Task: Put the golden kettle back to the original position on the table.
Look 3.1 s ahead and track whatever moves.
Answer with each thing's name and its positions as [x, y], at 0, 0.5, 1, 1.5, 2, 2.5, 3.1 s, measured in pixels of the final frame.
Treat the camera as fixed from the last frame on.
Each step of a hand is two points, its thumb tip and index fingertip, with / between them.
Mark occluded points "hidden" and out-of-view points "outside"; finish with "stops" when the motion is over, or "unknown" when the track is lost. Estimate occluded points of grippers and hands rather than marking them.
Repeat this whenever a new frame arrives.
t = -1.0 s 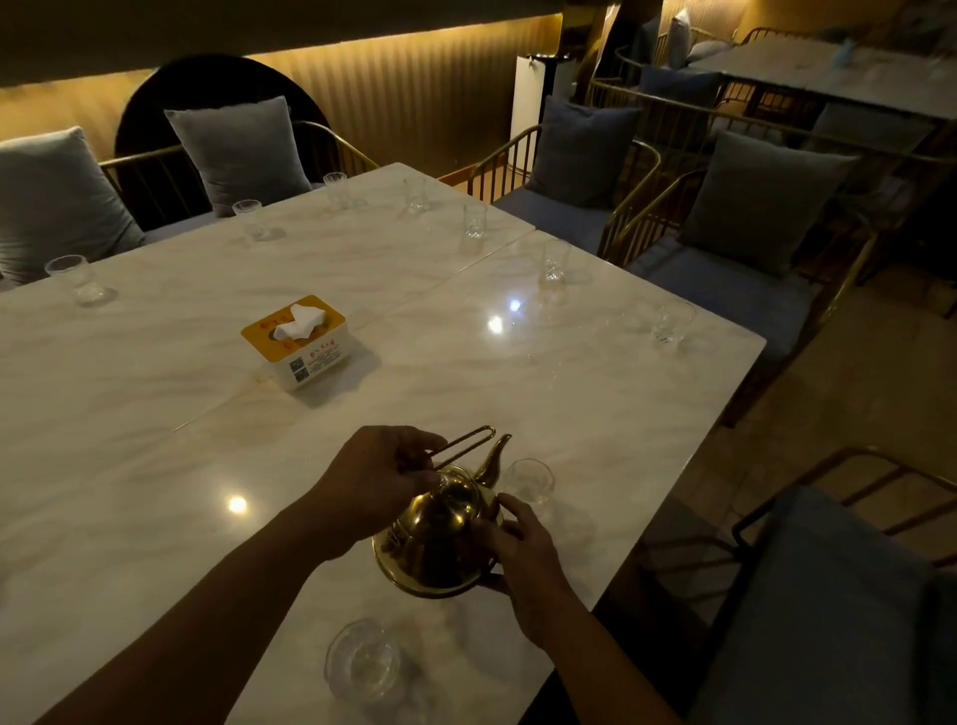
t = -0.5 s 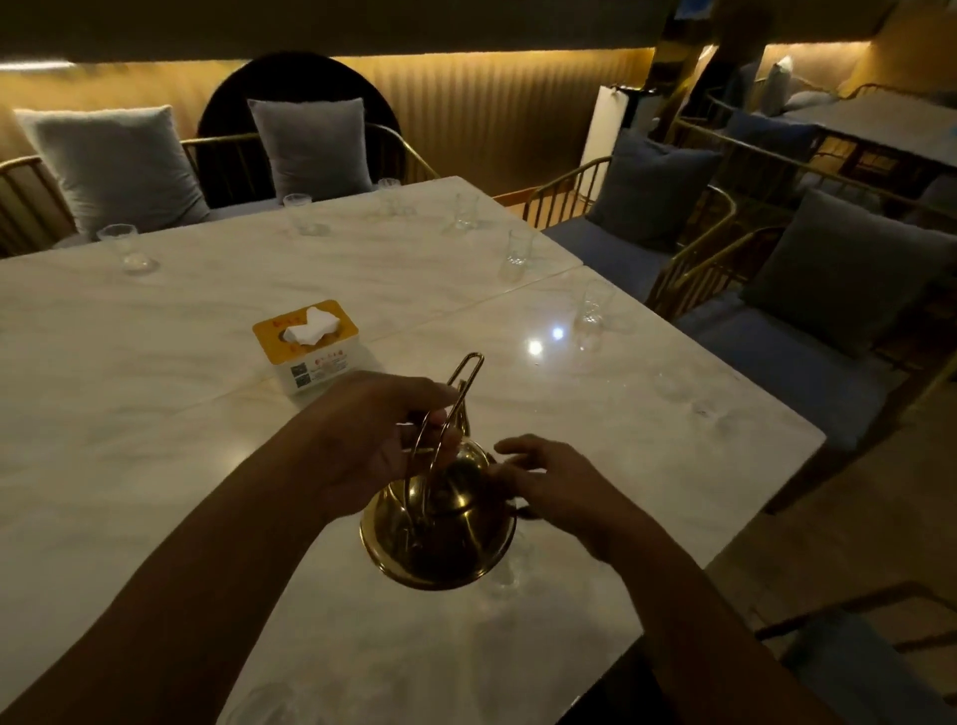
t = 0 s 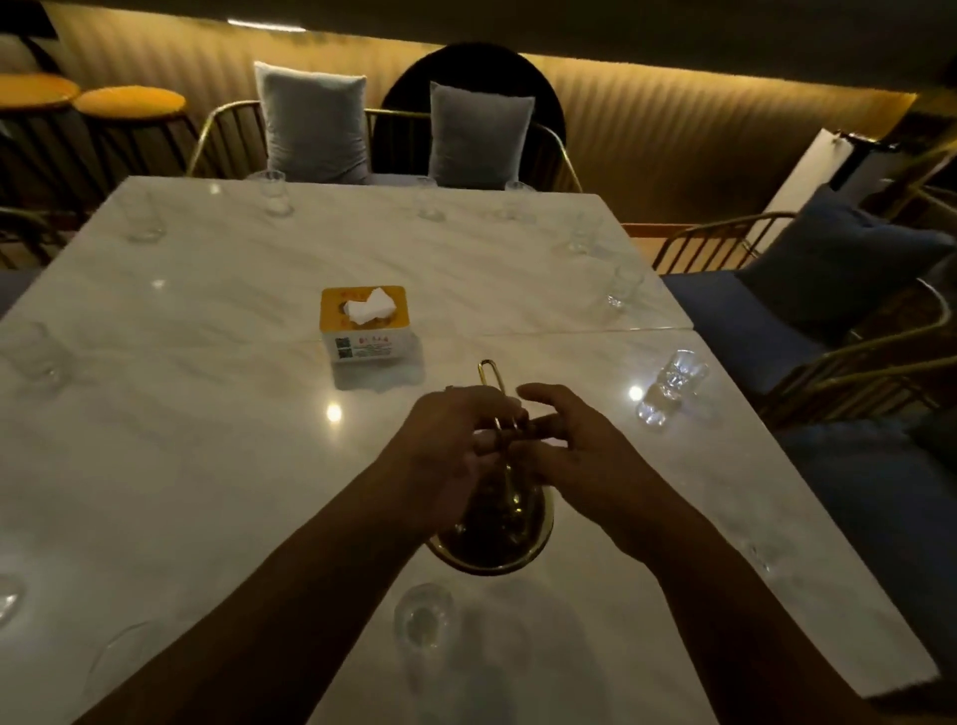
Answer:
golden kettle: [492, 508] [588, 508] [709, 536] [685, 600] [697, 614] [716, 618] [707, 618]
left hand: [517, 415]/[526, 411] [587, 451]/[595, 436] [658, 581]/[602, 570] [685, 623]/[618, 620] [698, 621]/[628, 638] [714, 635]/[647, 653] [704, 640]/[636, 664]
right hand: [512, 444]/[515, 388] [581, 449]/[573, 418] [681, 495]/[651, 466] [699, 580]/[665, 549] [722, 587]/[699, 570] [739, 601]/[709, 583] [728, 591]/[690, 567]

